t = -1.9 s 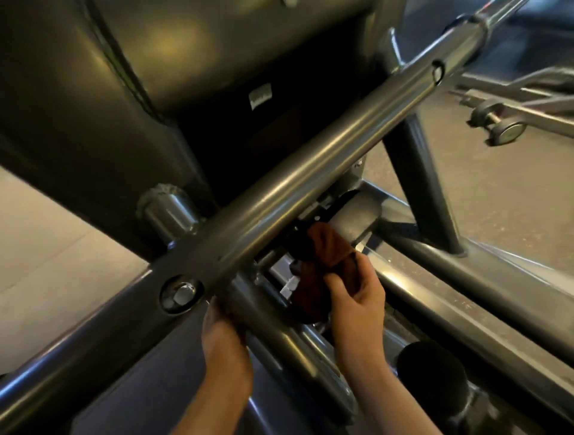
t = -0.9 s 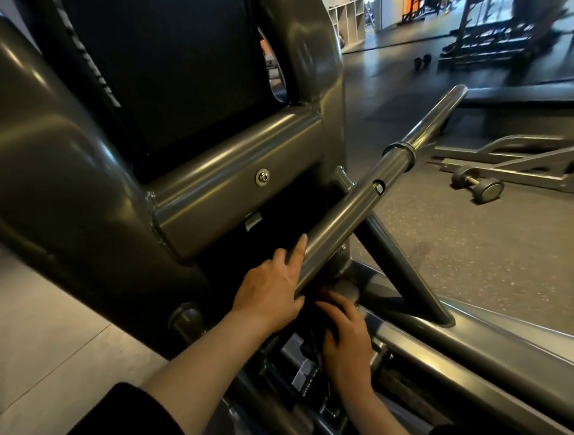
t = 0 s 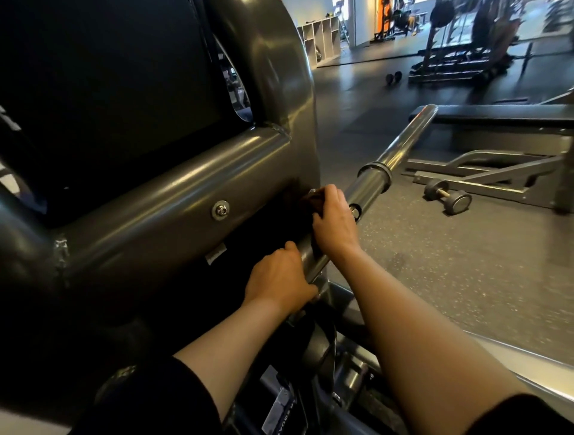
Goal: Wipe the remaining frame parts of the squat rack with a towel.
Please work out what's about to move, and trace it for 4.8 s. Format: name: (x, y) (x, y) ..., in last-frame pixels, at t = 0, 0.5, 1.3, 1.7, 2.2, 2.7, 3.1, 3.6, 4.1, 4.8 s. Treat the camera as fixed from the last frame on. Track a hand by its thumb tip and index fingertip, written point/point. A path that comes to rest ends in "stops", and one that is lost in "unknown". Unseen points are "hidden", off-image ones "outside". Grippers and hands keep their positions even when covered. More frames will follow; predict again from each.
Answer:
dark red towel: (317, 201) (327, 189) (379, 358) (369, 323) (376, 323) (398, 326) (338, 331) (329, 287) (350, 363) outside
left hand: (312, 284)/(294, 256) (316, 281)/(297, 243) (377, 352)/(361, 332) (371, 333)/(364, 310) (373, 332)/(372, 325) (393, 346)/(392, 306) (339, 338)/(342, 302) (337, 339)/(338, 306) (339, 338)/(336, 311) outside
right hand: (315, 212)/(316, 197) (334, 192)/(335, 180) (400, 353)/(382, 355) (394, 328)/(418, 310) (390, 326)/(416, 309) (402, 336)/(395, 318) (343, 318)/(342, 306) (327, 301)/(330, 280) (355, 380)/(350, 359) outside

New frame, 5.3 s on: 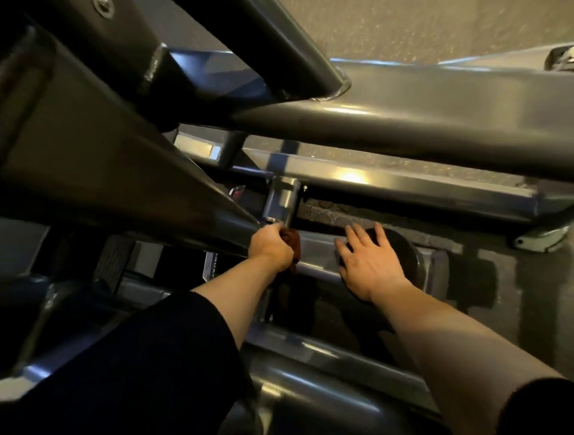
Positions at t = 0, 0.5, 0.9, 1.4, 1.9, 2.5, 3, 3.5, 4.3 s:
dark red towel: (291, 245) (307, 248) (274, 236) (270, 242) (279, 215) (329, 237) (397, 321) (163, 417) outside
left hand: (288, 251)/(287, 230) (305, 257)/(306, 241) (272, 252)/(272, 228) (272, 257)/(273, 250) (276, 228)/(274, 213) (326, 238)/(327, 232) (355, 303)/(357, 284) outside outside
right hand: (336, 260)/(335, 231) (338, 264)/(352, 242) (341, 266)/(354, 244) (340, 266)/(354, 244) (341, 268)/(356, 245) (330, 268)/(335, 223) (384, 320)/(382, 278) outside/(145, 390) outside

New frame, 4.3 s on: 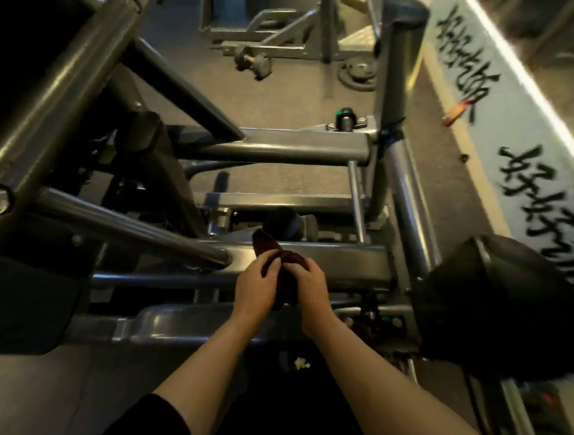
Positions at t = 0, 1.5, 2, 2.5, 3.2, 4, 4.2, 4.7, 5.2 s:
dark red towel: (280, 265) (395, 312) (402, 303) (404, 312) (533, 434) (493, 363) (485, 385) (323, 387) (277, 344)
left hand: (278, 259)/(280, 248) (365, 338)/(358, 308) (403, 316)/(408, 308) (430, 348)/(436, 331) (476, 360)/(490, 347) (480, 384)/(524, 324) (480, 402)/(494, 338) (283, 413)/(287, 378) (263, 363)/(248, 323)
right hand: (284, 265)/(282, 259) (393, 345)/(399, 318) (403, 317)/(409, 295) (446, 396)/(452, 390) (573, 433)/outside (463, 378)/(503, 362) (431, 400)/(461, 376) (318, 397)/(320, 373) (283, 361)/(282, 334)

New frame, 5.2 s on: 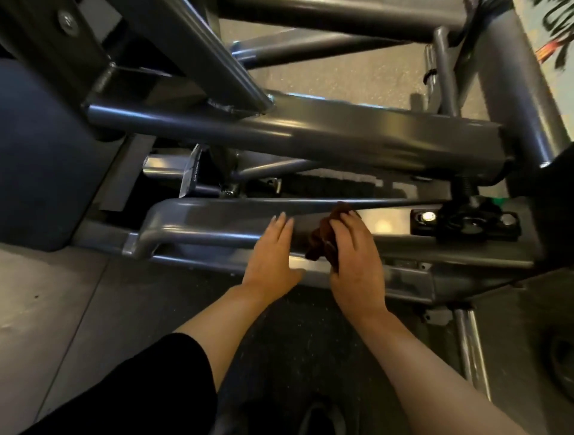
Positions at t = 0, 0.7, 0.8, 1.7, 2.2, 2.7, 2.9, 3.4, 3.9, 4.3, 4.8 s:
dark red towel: (326, 237) (322, 248) (322, 251) (388, 280) (417, 279) (311, 266) (265, 263) (211, 243) (230, 241) (224, 243) (217, 215)
left hand: (302, 264)/(289, 211) (306, 232)/(301, 210) (306, 231)/(302, 211) (331, 298)/(335, 273) (333, 294)/(336, 271) (316, 262)/(307, 248) (254, 255)/(250, 255) (216, 246)/(206, 231) (232, 249)/(227, 232) (220, 244)/(207, 232) (226, 244)/(204, 228)
right hand: (331, 261)/(337, 222) (315, 262)/(321, 246) (314, 262)/(320, 248) (378, 286)/(387, 274) (408, 282)/(418, 271) (310, 269)/(305, 259) (267, 256)/(271, 240) (245, 275)/(247, 252) (248, 273)/(247, 253) (226, 255)/(215, 238) (220, 216)/(214, 204)

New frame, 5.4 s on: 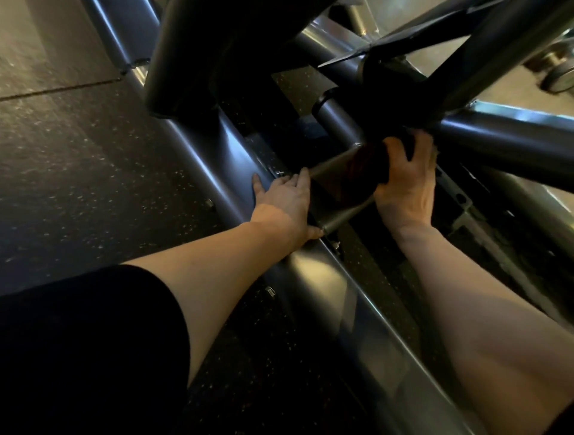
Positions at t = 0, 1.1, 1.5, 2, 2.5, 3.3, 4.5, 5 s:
dark red towel: (366, 170) (380, 171) (385, 171) (350, 131) (324, 149) (190, 130) (307, 174) (396, 256)
left hand: (319, 228)/(304, 161) (320, 228)/(314, 175) (319, 227)/(313, 174) (321, 225)/(309, 170) (304, 224)/(303, 171) (233, 194)/(178, 159) (322, 237)/(311, 184) (358, 296)/(364, 279)
right hand: (378, 167)/(389, 140) (433, 133)/(491, 93) (395, 176)/(428, 153) (370, 132)/(388, 107) (341, 147)/(342, 127) (209, 109)/(232, 91) (316, 179)/(312, 176) (423, 248)/(416, 244)

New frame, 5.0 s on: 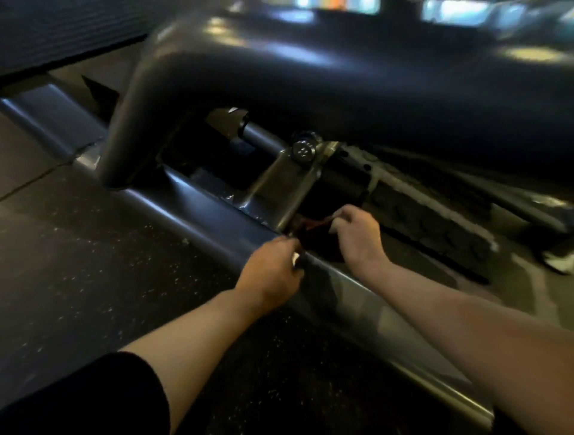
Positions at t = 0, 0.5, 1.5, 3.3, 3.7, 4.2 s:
dark red towel: (318, 231) outside outside hidden hidden hidden
left hand: (305, 265)/(305, 253) (561, 423)/(562, 387) outside unknown
right hand: (332, 220)/(326, 220) outside outside unknown

